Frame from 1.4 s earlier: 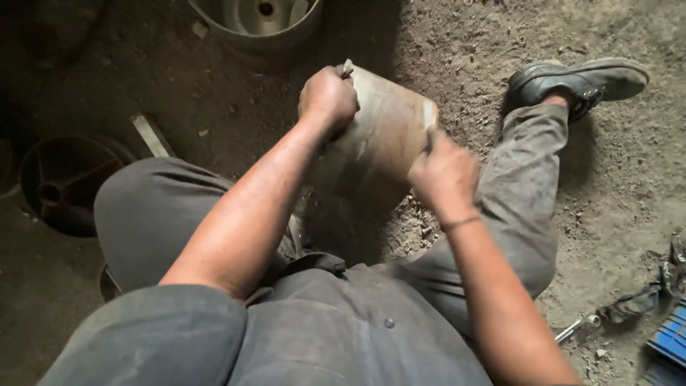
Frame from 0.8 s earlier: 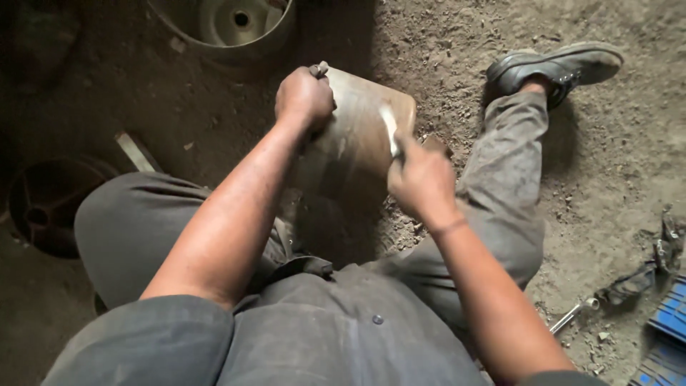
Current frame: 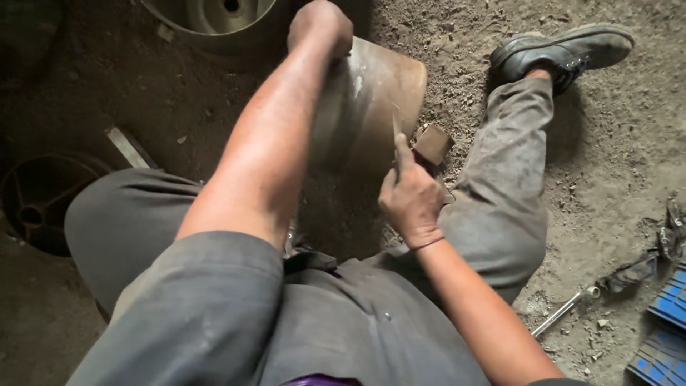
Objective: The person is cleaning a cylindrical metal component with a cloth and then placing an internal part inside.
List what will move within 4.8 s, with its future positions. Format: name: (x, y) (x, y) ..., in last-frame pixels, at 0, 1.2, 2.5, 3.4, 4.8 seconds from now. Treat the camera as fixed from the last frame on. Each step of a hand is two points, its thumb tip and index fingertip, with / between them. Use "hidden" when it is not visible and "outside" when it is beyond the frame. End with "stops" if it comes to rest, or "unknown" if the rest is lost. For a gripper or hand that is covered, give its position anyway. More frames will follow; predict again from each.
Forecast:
rusty metal cylinder housing: (362, 109) (361, 111) (357, 110) (357, 123) (362, 91)
thin metal scraper blade: (398, 137) (407, 137) (390, 158) (397, 211) (397, 211)
dark dirty rag: hidden hidden hidden (314, 60) (439, 75)
left hand: (342, 42)/(330, 37) (338, 41)/(329, 34) (334, 35)/(325, 36) (325, 66)/(320, 53) (436, 84)/(441, 64)
right hand: (395, 166)/(405, 127) (402, 164)/(410, 126) (394, 187)/(397, 152) (429, 149)/(456, 156) (408, 121)/(403, 122)

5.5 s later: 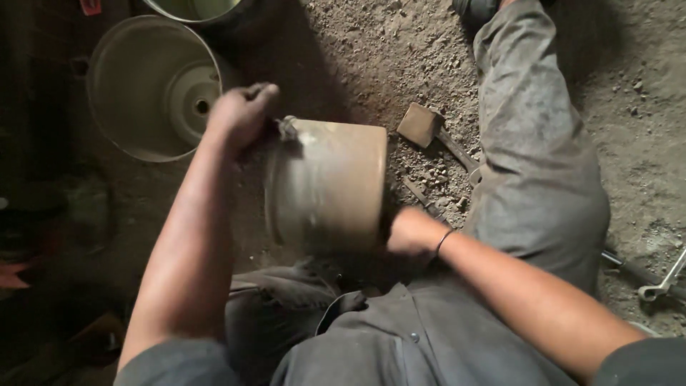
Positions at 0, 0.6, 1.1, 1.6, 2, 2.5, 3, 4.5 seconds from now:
rusty metal cylinder housing: (327, 184) (338, 202) (324, 184) (304, 193) (306, 190) (308, 193) (305, 195) (302, 192)
brown piece of sandpaper: (419, 125) (419, 125) (415, 112) (330, 206) (306, 236) (306, 225) (302, 190) (272, 203)
dark dirty rag: (277, 123) (293, 162) (269, 141) (257, 137) (261, 127) stops
left hand: (270, 94)/(259, 90) (305, 155)/(303, 166) (282, 147)/(280, 149) (266, 144)/(263, 135) (265, 130)/(265, 136) (261, 129)/(261, 136) (265, 135)/(263, 141) (273, 136)/(270, 134)
right hand: (396, 246)/(408, 248) (417, 142)/(433, 151) (423, 119)/(430, 120) (365, 195)/(359, 173) (351, 217)/(344, 197) (349, 214)/(339, 183) (321, 195)/(336, 127) (302, 217)/(305, 142)

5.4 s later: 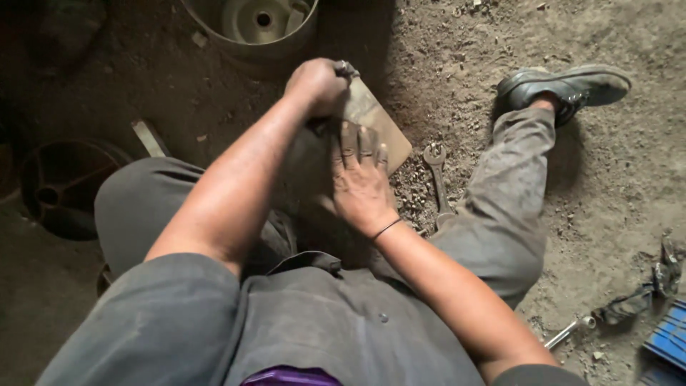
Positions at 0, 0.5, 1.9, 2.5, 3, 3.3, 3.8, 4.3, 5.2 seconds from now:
rusty metal cylinder housing: (334, 145) (339, 146) (336, 154) (333, 163) (329, 165) (326, 161) (319, 159) (318, 162) (338, 152)
brown piece of sandpaper: (356, 139) (381, 127) (381, 136) (368, 122) (355, 108) (342, 139) hidden hidden (381, 161)
dark dirty rag: (344, 71) (345, 68) (318, 97) (314, 102) (310, 96) (311, 96) hidden hidden (343, 80)
left hand: (347, 80)/(345, 76) (344, 79)/(338, 78) (334, 106)/(323, 103) (326, 103)/(319, 103) (324, 95)/(315, 100) (322, 96)/(320, 97) (319, 85)/(310, 113) (319, 81)/(312, 113) (354, 88)/(339, 90)
right hand: (318, 197)/(336, 132) (350, 155)/(393, 110) (360, 152)/(384, 127) (347, 125)/(375, 110) (325, 132)/(362, 91) (313, 208)/(340, 137) (316, 137)/(339, 94) (321, 127)/(341, 85) (360, 169)/(389, 135)

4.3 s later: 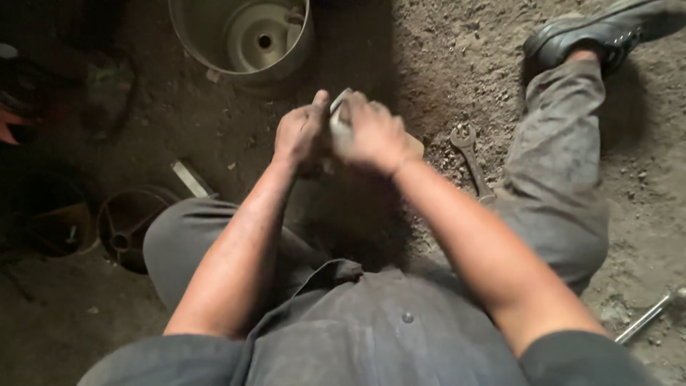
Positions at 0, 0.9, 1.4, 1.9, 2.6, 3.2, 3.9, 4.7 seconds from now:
rusty metal cylinder housing: (337, 174) (355, 160) (357, 159) stops
brown piece of sandpaper: hidden (400, 160) (405, 161) (407, 160) (420, 142) (415, 142) (424, 133) (415, 158)
left hand: (321, 95)/(323, 127) (358, 93)/(344, 97) (354, 90)/(340, 99) stops
right hand: (332, 140)/(345, 92) (380, 172)/(404, 131) (377, 189)/(412, 137) (379, 193)/(412, 143) (421, 158)/(425, 142) (405, 159)/(421, 150) (422, 142)/(425, 142) (392, 158)/(419, 141)

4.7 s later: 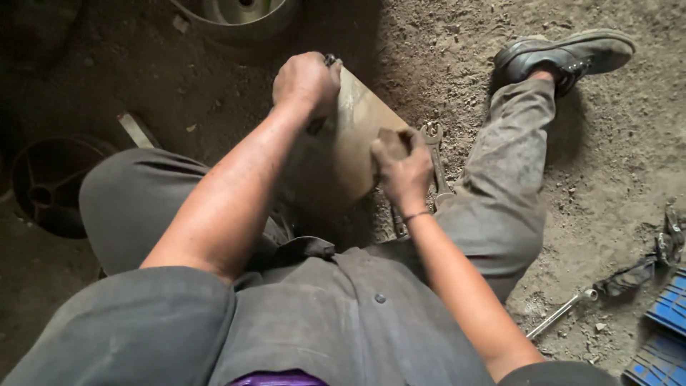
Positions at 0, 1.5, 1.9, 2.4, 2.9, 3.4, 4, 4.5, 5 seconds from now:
brown piece of sandpaper: (390, 146) (393, 168) (393, 159) (394, 146) (399, 124) (394, 107) (399, 141) (389, 160) (385, 173)
dark dirty rag: (330, 60) (337, 58) (326, 100) (321, 100) (318, 112) (308, 62) (317, 67) stops
left hand: (340, 64)/(326, 75) (349, 62)/(329, 69) (328, 60)/(320, 61) (320, 80)/(312, 71) (316, 85)/(309, 77) (315, 96)/(303, 85) (325, 72)/(314, 83) stops
right hand: (369, 142)/(396, 130) (397, 152)/(407, 150) (389, 148)/(405, 138) (389, 142)/(395, 134) (398, 108)/(406, 105) (391, 94)/(399, 96) (396, 124)/(398, 130) (386, 145)/(393, 146) (381, 162)/(391, 155)

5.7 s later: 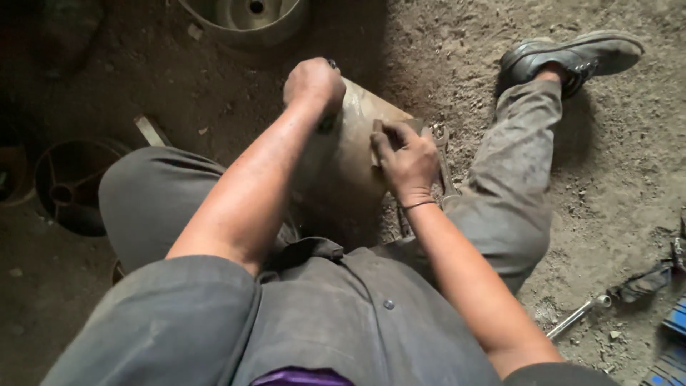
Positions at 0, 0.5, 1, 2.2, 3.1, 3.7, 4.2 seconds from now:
brown piece of sandpaper: (392, 137) (387, 141) (389, 159) (365, 146) (403, 140) (401, 162) (399, 150)
dark dirty rag: (331, 64) (337, 61) (336, 60) (342, 67) (335, 106) stops
right hand: (375, 134)/(387, 125) (363, 146)/(375, 133) (367, 165)/(377, 152) (340, 161)/(347, 145) (389, 140)/(402, 130) (377, 159)/(388, 146) (374, 158)/(387, 145)

